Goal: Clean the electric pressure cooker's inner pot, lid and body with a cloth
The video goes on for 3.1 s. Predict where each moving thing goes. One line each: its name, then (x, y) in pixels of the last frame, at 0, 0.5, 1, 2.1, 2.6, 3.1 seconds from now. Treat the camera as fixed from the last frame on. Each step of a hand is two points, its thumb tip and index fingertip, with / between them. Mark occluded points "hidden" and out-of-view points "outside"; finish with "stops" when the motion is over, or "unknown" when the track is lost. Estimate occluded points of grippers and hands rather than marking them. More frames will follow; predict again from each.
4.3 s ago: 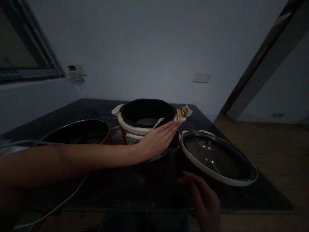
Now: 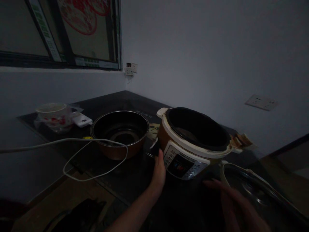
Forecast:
dark cloth with white label: (155, 148) (167, 131) hidden (152, 142) (163, 142) (159, 144)
gold and white pressure cooker body: (192, 144) (194, 136) (193, 143) (195, 149) (200, 151) (200, 150)
left hand: (160, 150)/(161, 148) (168, 139)/(161, 126) unknown

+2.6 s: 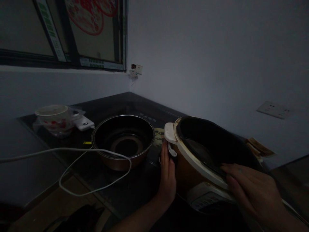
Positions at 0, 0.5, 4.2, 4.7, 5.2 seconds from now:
dark cloth with white label: (170, 153) (165, 155) (169, 135) (165, 144) (172, 150)
gold and white pressure cooker body: (213, 168) (213, 167) hidden hidden (217, 162)
left hand: (171, 158)/(166, 144) (166, 156)/(164, 146) (169, 131)/(176, 128) (163, 143)/(164, 136) (169, 150)/(167, 140)

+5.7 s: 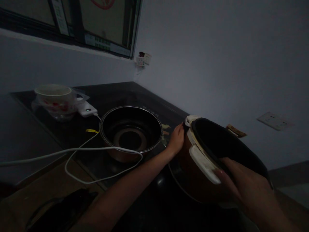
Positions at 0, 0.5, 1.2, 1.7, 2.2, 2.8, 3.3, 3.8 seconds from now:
dark cloth with white label: (185, 127) (176, 137) (184, 123) (179, 130) (173, 152) (180, 132) (176, 140) (173, 148)
left hand: (182, 127)/(188, 123) (176, 137)/(180, 132) (185, 120)/(192, 121) (180, 128)/(181, 129) (173, 153)/(170, 143) (178, 130)/(183, 128) unknown
right hand: (218, 171)/(219, 166) (232, 175)/(227, 173) (235, 177)/(229, 175) (233, 177)/(228, 174) (234, 177)/(228, 175) (234, 175)/(229, 174) (235, 175)/(229, 174) (230, 170)/(227, 175)

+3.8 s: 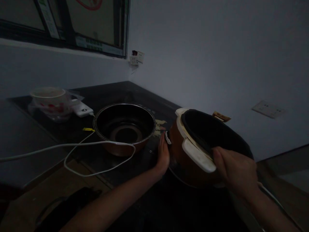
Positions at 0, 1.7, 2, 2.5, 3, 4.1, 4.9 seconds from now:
dark cloth with white label: (167, 140) hidden (173, 157) (190, 170) (199, 155) (218, 156) (220, 158)
gold and white pressure cooker body: (207, 148) (201, 142) (199, 143) (194, 139) (198, 138) (214, 142) (202, 141)
right hand: (213, 151)/(213, 158) (216, 155)/(214, 150) (211, 152)/(211, 151) (188, 137)/(196, 139) (201, 134)/(195, 123) (216, 163)/(225, 152) (229, 160)/(228, 151)

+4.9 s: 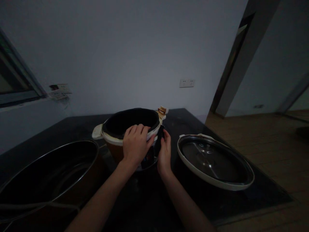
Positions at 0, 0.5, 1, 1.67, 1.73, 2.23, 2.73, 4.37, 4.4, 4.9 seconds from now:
dark cloth with white label: (159, 140) (158, 141) (154, 153) (149, 168) (150, 170) (163, 155) (149, 170) (163, 169) stops
gold and white pressure cooker body: (132, 139) (132, 141) (135, 143) (136, 140) (136, 140) (136, 140) (137, 139) (140, 145) stops
left hand: (153, 134)/(150, 130) (148, 138)/(146, 133) (143, 140)/(142, 137) (137, 137)/(139, 139) (138, 137)/(139, 139) (146, 137)/(145, 136) (147, 138)/(147, 136) (117, 140)/(126, 147) (117, 140)/(126, 147) (118, 146)/(126, 149)

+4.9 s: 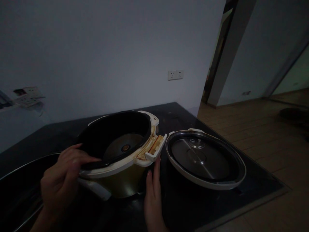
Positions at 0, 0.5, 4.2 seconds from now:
dark cloth with white label: (147, 175) hidden (162, 129)
gold and white pressure cooker body: (118, 153) (115, 154) (109, 159)
left hand: (83, 161)/(96, 163) (88, 166)/(101, 161) (88, 164)/(100, 161)

